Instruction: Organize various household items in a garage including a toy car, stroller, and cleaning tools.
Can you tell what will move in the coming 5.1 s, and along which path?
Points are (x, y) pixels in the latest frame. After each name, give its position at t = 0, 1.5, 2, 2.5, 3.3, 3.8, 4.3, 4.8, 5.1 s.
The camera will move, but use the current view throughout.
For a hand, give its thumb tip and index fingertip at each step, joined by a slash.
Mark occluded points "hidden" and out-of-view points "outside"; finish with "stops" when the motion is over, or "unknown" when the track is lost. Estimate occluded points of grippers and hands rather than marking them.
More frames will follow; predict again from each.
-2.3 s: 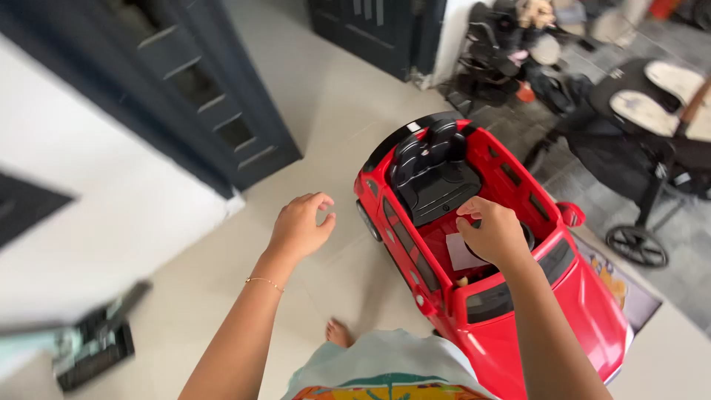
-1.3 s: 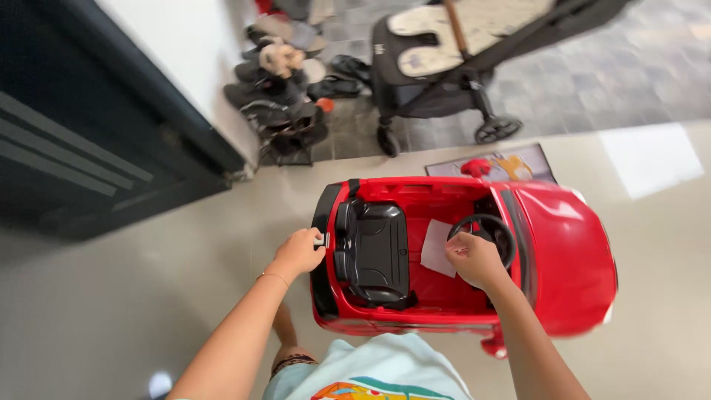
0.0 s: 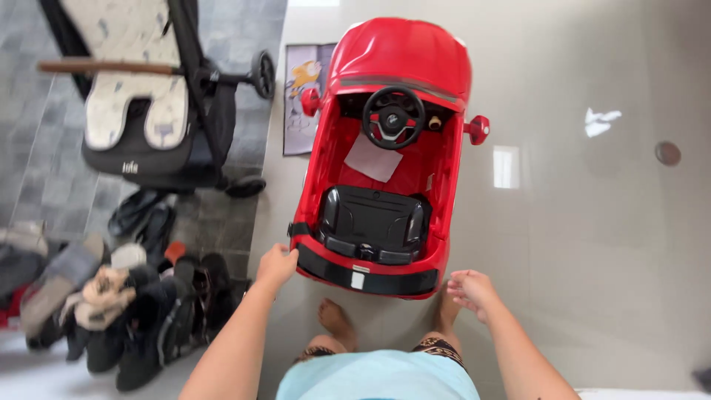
red ride-on toy car: (383, 156) (375, 113) (376, 115) (374, 105) (380, 101) (380, 102) (384, 102) (366, 101) (362, 99)
left hand: (296, 252)/(284, 249) (298, 190)/(290, 188) (298, 193)/(291, 190) (307, 195)/(286, 196) (317, 198)/(291, 211) (319, 196)/(292, 209) (333, 193)/(311, 211) (330, 188)/(313, 211) (339, 194)/(322, 217)
right hand: (457, 277)/(452, 275) (417, 219)/(429, 226) (415, 228)/(425, 234) (411, 211)/(429, 226) (411, 211)/(413, 240) (415, 207)/(417, 236) (434, 196)/(440, 223) (427, 178)/(442, 206) (435, 172)/(459, 198)

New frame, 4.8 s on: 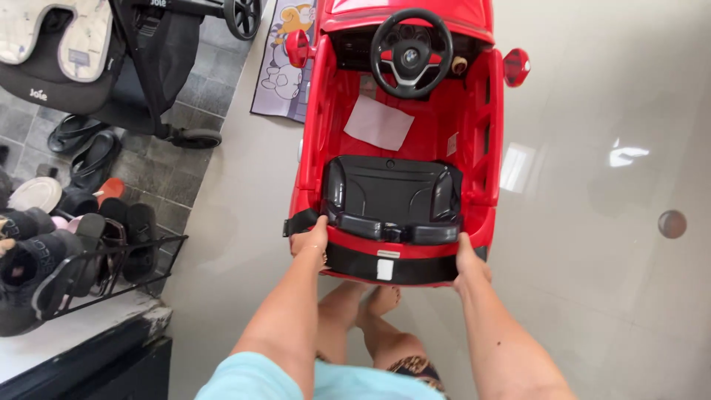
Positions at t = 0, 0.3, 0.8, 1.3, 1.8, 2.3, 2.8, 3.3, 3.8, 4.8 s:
red ride-on toy car: (402, 117) (396, 116) (413, 112) (401, 122) (384, 130) (363, 112) (385, 130) (383, 66) (365, 63) (369, 48)
left hand: (327, 215)/(302, 237) (338, 226)/(312, 248) (392, 234)/(375, 262) (391, 242)/(377, 272) (404, 256)/(398, 288) (403, 248)/(393, 281) (445, 255)/(460, 262) (409, 200)/(431, 206) (400, 199)/(418, 209) (408, 192)/(421, 214)
right hand: (463, 230)/(472, 264) (475, 221)/(496, 257) (532, 187)/(554, 217) (526, 182)/(536, 201) (518, 165)/(540, 177) (507, 143)/(533, 156) (539, 142)/(589, 150) (530, 109)/(580, 126) (518, 108)/(550, 127) (535, 105)/(569, 125)

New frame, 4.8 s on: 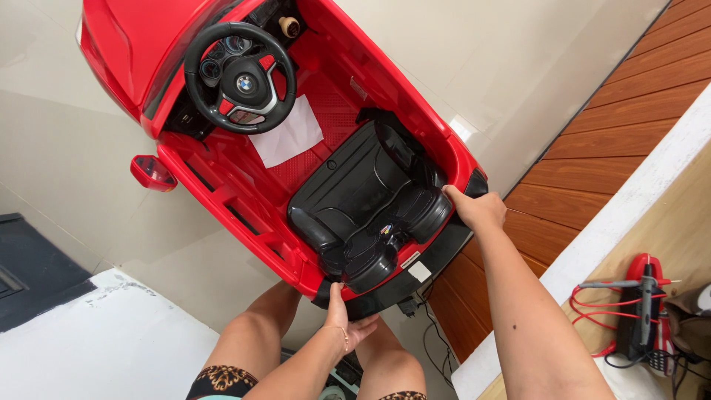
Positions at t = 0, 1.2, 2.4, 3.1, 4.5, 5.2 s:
red ride-on toy car: (291, 133) (334, 197) stops
left hand: (337, 280)/(355, 300) outside/(291, 395) outside outside outside outside
right hand: (446, 190)/(479, 205) (390, 336)/(381, 311) (131, 202)/(141, 191) outside outside outside

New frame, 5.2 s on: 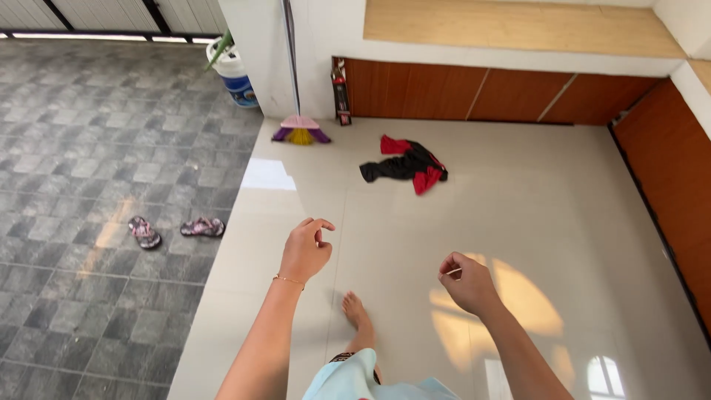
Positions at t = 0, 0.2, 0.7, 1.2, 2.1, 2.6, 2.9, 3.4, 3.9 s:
broom with purple and yellow bristles: (293, 72) (293, 72) (293, 72) (293, 72) (274, 42) (266, 56) (251, 68) (224, 114) (264, 237)
left hand: (322, 242)/(331, 228) (316, 172)/(324, 159) (304, 55)/(304, 53) (306, 27)/(305, 29) outside outside outside outside (193, 39)/(182, 36)
right hand: (441, 274)/(444, 273) (428, 201)/(431, 201) (375, 72)/(378, 68) (353, 23)/(353, 24) outside outside outside outside (228, 7)/(218, 15)

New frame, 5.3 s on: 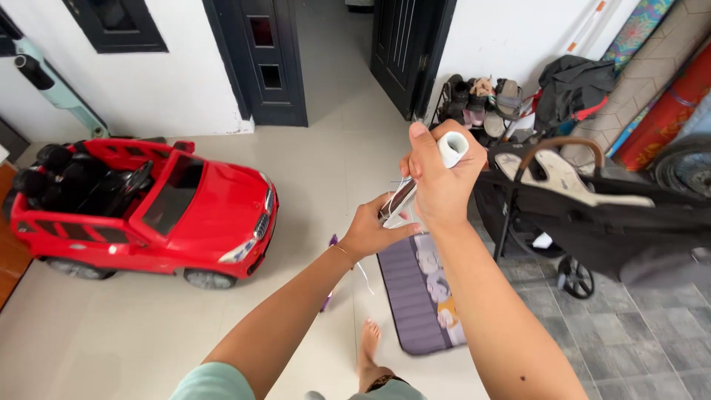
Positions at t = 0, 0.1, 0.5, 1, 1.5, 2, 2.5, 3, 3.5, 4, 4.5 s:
broom with purple and yellow bristles: (389, 211) (387, 173) (367, 77) (318, 72) (321, 88) (347, 105) (360, 108) (354, 143) (374, 154) (383, 224) (532, 324)
left hand: (416, 234)/(407, 206) (411, 191)/(403, 176) (375, 99)/(371, 103) (331, 95)/(329, 98) (340, 112)/(336, 117) (367, 134)/(364, 139) (378, 149)/(372, 149) (357, 181)/(356, 178) (375, 203)/(374, 200) (387, 266)/(386, 259) outside/(541, 391)
right hand: (418, 128)/(432, 161) (405, 90)/(420, 118) (373, 17)/(384, 33) (347, 50)/(349, 58) (355, 64)/(354, 76) (379, 82)/(376, 92) (392, 76)/(389, 86) (361, 125)/(360, 133) (387, 107)/(379, 113) (395, 202)/(394, 217) (501, 281)/(509, 295)

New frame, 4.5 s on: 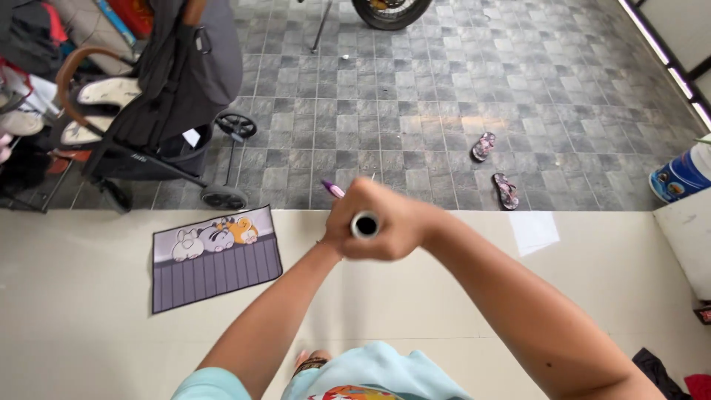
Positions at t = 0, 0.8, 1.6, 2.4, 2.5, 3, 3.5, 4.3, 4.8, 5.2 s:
broom with purple and yellow bristles: (350, 217) (396, 71) (455, 15) (525, 35) (516, 31) (534, 40) (514, 42) (480, 21) (457, 4) (454, 28)
left hand: (384, 212)/(376, 215) (415, 94)/(410, 93) (464, 47)/(461, 46) (531, 75)/(521, 76) (521, 70)/(513, 67) (536, 75)/(529, 71) (544, 80)/(536, 79) (509, 47)/(499, 47) (468, 12)/(464, 18) (444, 39)/(439, 41)
right hand: (345, 250)/(354, 244) (406, 43)/(411, 46) outside outside outside outside/(618, 2) (640, 30)/(633, 38) outside outside outside

